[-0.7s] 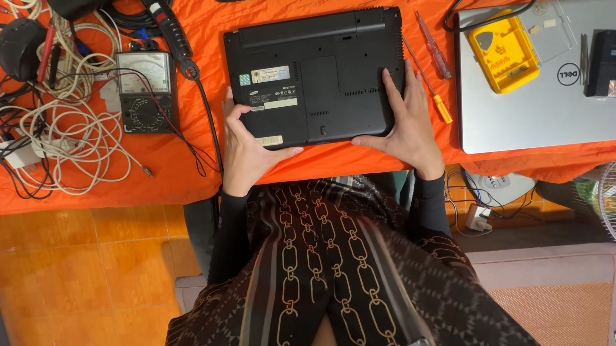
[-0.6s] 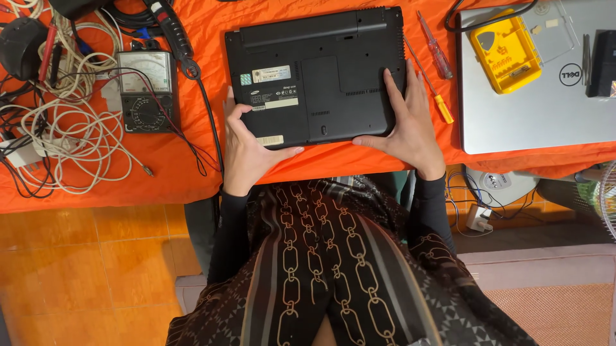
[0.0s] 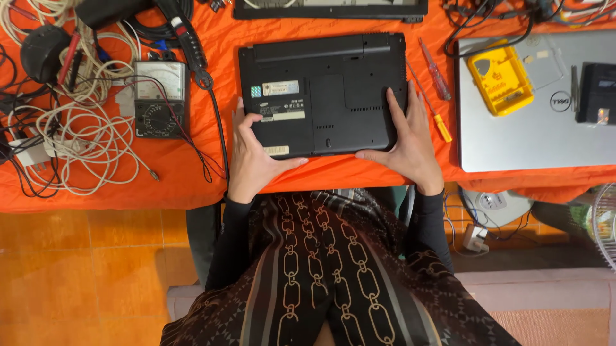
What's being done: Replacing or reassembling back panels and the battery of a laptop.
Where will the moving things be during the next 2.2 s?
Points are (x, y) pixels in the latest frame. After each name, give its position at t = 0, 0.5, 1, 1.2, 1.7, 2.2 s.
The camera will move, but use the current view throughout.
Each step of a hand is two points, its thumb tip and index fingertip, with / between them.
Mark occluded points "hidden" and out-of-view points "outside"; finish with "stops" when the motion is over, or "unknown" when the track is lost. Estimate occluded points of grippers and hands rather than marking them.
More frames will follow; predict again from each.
left hand: (303, 158)/(256, 116) (303, 158)/(257, 113) (304, 160)/(257, 112) (304, 160)/(257, 111) (305, 160)/(240, 99) (306, 160)/(241, 98)

